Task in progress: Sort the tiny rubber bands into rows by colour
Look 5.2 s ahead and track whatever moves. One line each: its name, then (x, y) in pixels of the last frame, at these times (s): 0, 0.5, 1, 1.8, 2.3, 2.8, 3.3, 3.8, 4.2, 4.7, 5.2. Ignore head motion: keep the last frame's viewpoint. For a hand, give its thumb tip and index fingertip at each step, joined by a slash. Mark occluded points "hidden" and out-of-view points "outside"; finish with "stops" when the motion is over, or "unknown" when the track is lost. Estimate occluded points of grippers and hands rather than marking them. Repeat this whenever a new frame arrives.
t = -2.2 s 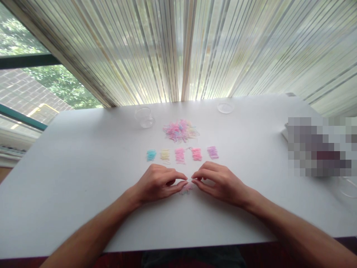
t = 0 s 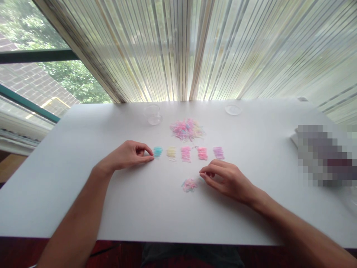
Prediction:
lilac rubber band: (195, 147) (195, 147) (195, 147) (195, 147) (197, 147) (203, 152) (197, 171) (195, 170) (194, 169) (187, 163) (186, 162)
left hand: (153, 159)/(150, 159) (154, 160)/(150, 160) (158, 159)/(151, 160) (191, 143)/(192, 145) (193, 146)/(192, 148) (197, 156)/(195, 157) (191, 175)/(192, 171) (190, 171)/(192, 171) (188, 168)/(189, 170) (180, 162)/(181, 164) (180, 160)/(181, 162)
right hand: (204, 174)/(202, 177) (204, 173)/(202, 176) (205, 171)/(203, 174) (212, 174)/(212, 179) (211, 174)/(211, 178) (213, 164)/(212, 162) (201, 172)/(199, 174) (200, 170)/(196, 169) (200, 170)/(198, 170) stops

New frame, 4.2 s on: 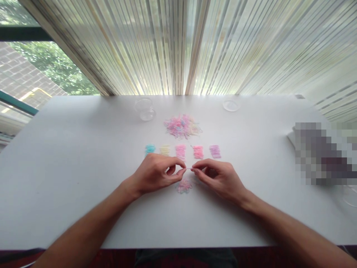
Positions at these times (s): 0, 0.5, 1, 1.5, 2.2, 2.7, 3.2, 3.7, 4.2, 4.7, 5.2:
lilac rubber band: (189, 169) (181, 162) (181, 162) (188, 168) (188, 168) (184, 160) (183, 161) (190, 166) (215, 156) stops
left hand: (182, 169)/(183, 170) (174, 162)/(175, 164) (174, 160)/(175, 162) (180, 168)/(183, 170) (180, 169)/(182, 170) (177, 161)/(180, 163) (177, 161)/(178, 163) (181, 167)/(186, 169) (182, 166)/(182, 166) (181, 159)/(178, 162) (178, 163)/(179, 165)
right hand: (195, 171)/(193, 171) (196, 170)/(194, 173) (196, 171)/(193, 173) (195, 170)/(193, 169) (195, 169)/(193, 171) (198, 170)/(194, 171) (199, 169)/(195, 170) (200, 168)/(195, 169) (221, 160)/(218, 161) (225, 156)/(222, 157) (229, 156)/(226, 158)

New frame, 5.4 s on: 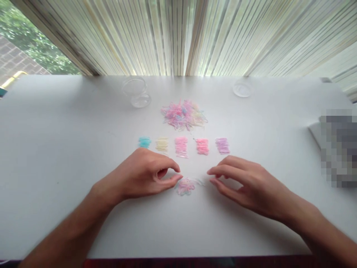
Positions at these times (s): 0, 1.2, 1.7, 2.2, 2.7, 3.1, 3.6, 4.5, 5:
pale blue rubber band: (201, 182) (196, 185) (195, 178) (195, 174) (194, 171) (196, 166) (210, 151) (225, 115) hidden
left hand: (178, 175)/(177, 176) (188, 186)/(191, 181) (191, 182)/(192, 181) (189, 176)/(191, 176) (186, 170)/(188, 172) (189, 168)/(191, 168) (211, 157)/(205, 156) (237, 117)/(217, 122) unknown
right hand: (217, 178)/(210, 177) (203, 185)/(199, 187) (199, 182)/(198, 179) (203, 176)/(198, 178) (203, 173)/(198, 174) (203, 170)/(200, 172) (214, 156)/(209, 159) (240, 118)/(229, 123) unknown

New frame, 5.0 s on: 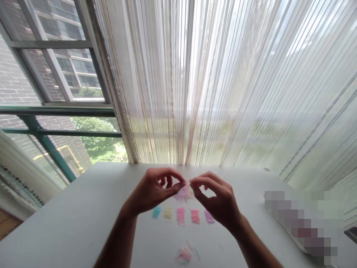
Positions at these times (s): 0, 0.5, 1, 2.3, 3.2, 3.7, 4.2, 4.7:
pale blue rubber band: (187, 182) (193, 192) (192, 192) (155, 218) hidden hidden hidden hidden
left hand: (183, 186)/(183, 184) (189, 196)/(191, 194) (186, 194)/(190, 198) (151, 219)/(152, 220) (184, 243)/(188, 240) (184, 244)/(188, 245) (183, 243)/(187, 246) (182, 242)/(185, 240)
right hand: (195, 185)/(190, 186) (198, 192)/(192, 191) (197, 194)/(194, 193) (207, 208)/(206, 213) (200, 240)/(200, 245) (203, 248)/(202, 250) (195, 251)/(192, 246) (195, 243)/(192, 246)

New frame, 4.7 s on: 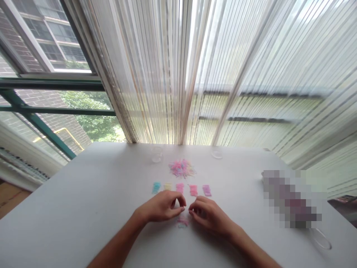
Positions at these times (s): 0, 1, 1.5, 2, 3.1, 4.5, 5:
pale pink rubber band: (187, 209) (188, 205) (189, 203) (189, 203) (190, 204) (180, 195) (179, 195)
left hand: (181, 211)/(183, 210) (185, 206)/(187, 208) (185, 205)/(186, 207) (185, 208)/(187, 207) (183, 206)/(185, 207) (173, 194)/(176, 196) (174, 194)/(175, 197)
right hand: (193, 212)/(190, 214) (194, 207)/(191, 208) stops

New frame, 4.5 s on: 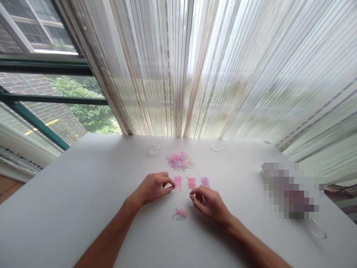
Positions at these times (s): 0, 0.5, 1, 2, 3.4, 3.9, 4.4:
pale yellow rubber band: hidden hidden hidden (185, 203) (167, 176) (185, 196) (174, 190)
left hand: (170, 187)/(173, 189) (172, 187)/(173, 189) (173, 187)/(174, 190) (180, 204)/(184, 205) (165, 177)/(164, 178) (181, 198)/(181, 198) (172, 192)/(171, 192)
right hand: (193, 196)/(191, 198) (192, 197)/(190, 200) (191, 198)/(189, 201) (198, 210)/(194, 209) (194, 200)/(190, 198) (192, 200)/(189, 195) (192, 199)/(190, 201)

